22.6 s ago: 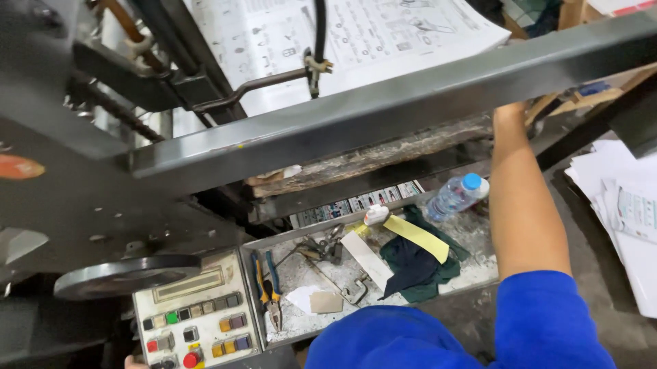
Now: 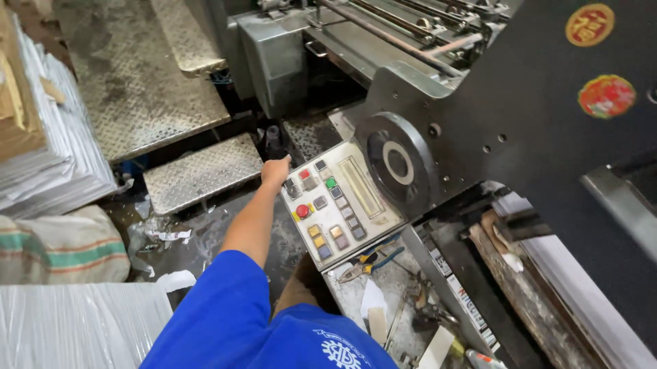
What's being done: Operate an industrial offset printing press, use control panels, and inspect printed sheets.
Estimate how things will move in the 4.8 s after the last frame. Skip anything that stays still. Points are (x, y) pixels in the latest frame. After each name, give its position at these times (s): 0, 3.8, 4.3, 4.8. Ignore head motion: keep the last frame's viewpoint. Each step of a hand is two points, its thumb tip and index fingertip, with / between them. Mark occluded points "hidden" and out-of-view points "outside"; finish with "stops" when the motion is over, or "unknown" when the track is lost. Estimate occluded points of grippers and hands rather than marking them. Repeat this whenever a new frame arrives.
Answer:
left hand: (290, 155)/(284, 168) (331, 216)/(334, 162) (330, 217)/(336, 169) (325, 208)/(331, 168)

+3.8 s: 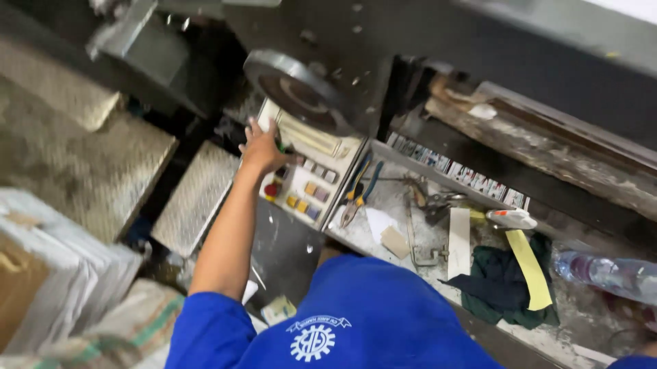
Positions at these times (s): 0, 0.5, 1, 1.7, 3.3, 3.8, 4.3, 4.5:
left hand: (302, 164)/(273, 114) (304, 165)/(281, 119) (296, 160)/(278, 120) (297, 161)/(287, 136) (308, 161)/(286, 118) (309, 162)/(285, 116) (302, 167)/(286, 148) (298, 167)/(286, 134)

